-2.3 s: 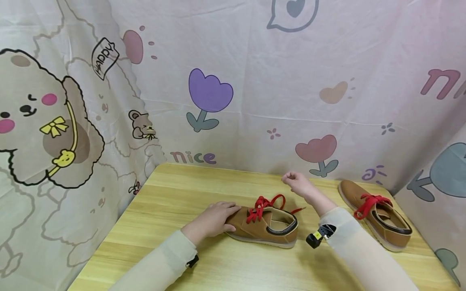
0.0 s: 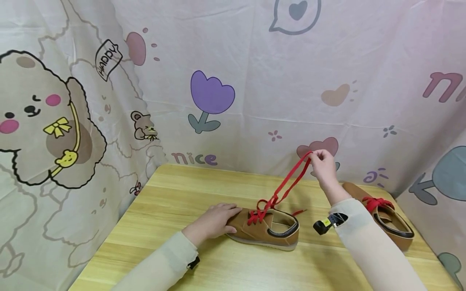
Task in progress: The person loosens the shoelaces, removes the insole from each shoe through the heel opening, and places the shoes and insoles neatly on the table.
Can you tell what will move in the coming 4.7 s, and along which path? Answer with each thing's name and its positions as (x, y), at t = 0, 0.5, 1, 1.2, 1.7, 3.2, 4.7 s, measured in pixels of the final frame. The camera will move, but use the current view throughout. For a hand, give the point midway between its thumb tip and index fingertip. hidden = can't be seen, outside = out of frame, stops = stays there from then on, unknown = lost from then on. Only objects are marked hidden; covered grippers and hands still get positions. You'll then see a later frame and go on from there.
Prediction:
right hand: (308, 156) (303, 156) (298, 168) (295, 172) (288, 186) (282, 216) (281, 217)

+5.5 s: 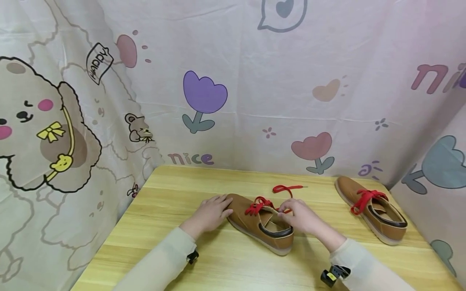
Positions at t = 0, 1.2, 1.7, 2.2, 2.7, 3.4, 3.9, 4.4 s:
left hand: (228, 207) (232, 211) (239, 199) (242, 207) (246, 211) (245, 208) (247, 209) (242, 207)
right hand: (275, 217) (270, 217) (268, 220) (266, 214) (265, 216) (264, 217) (261, 211) (269, 210)

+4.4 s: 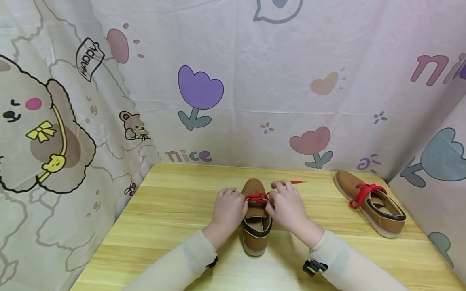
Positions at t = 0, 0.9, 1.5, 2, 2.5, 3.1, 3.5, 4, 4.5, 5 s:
left hand: (241, 204) (244, 199) (235, 200) (232, 200) (239, 203) (240, 187) (244, 181) (246, 185) (238, 187) (240, 184)
right hand: (268, 207) (263, 202) (269, 200) (272, 202) (267, 204) (268, 209) (268, 213) (268, 215) (271, 210) (276, 219)

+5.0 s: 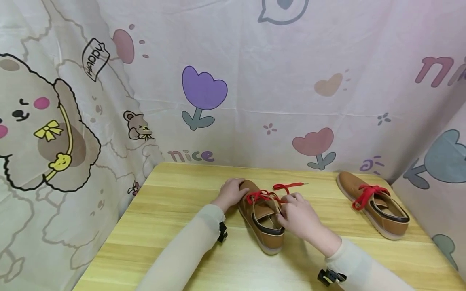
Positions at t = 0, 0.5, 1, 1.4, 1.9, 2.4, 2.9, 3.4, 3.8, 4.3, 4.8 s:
left hand: (243, 185) (234, 190) (234, 190) (231, 197) (228, 202) (227, 205) (228, 206) (231, 210) stops
right hand: (279, 220) (278, 210) (287, 216) (285, 210) (282, 205) (279, 203) (270, 209) (267, 213) (269, 213) (275, 205) (270, 202)

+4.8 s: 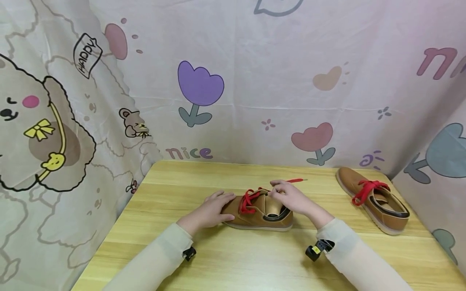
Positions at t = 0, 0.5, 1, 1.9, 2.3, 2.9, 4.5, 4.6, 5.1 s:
tan insole: (273, 205) (274, 202) (274, 202) (298, 203) (308, 204) (327, 190) (330, 192) (329, 193) (325, 198)
right hand: (268, 199) (271, 196) (270, 192) (298, 195) (310, 198) (327, 186) (338, 188) (337, 190) (332, 196)

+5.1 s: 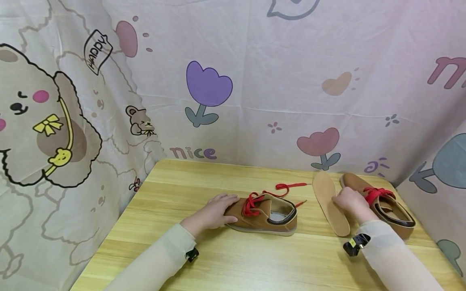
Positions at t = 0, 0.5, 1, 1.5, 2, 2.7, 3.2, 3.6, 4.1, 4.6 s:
right hand: (337, 202) (335, 205) (338, 203) (335, 200) (325, 202) (300, 209) (292, 210) (291, 216) (289, 214) (281, 211)

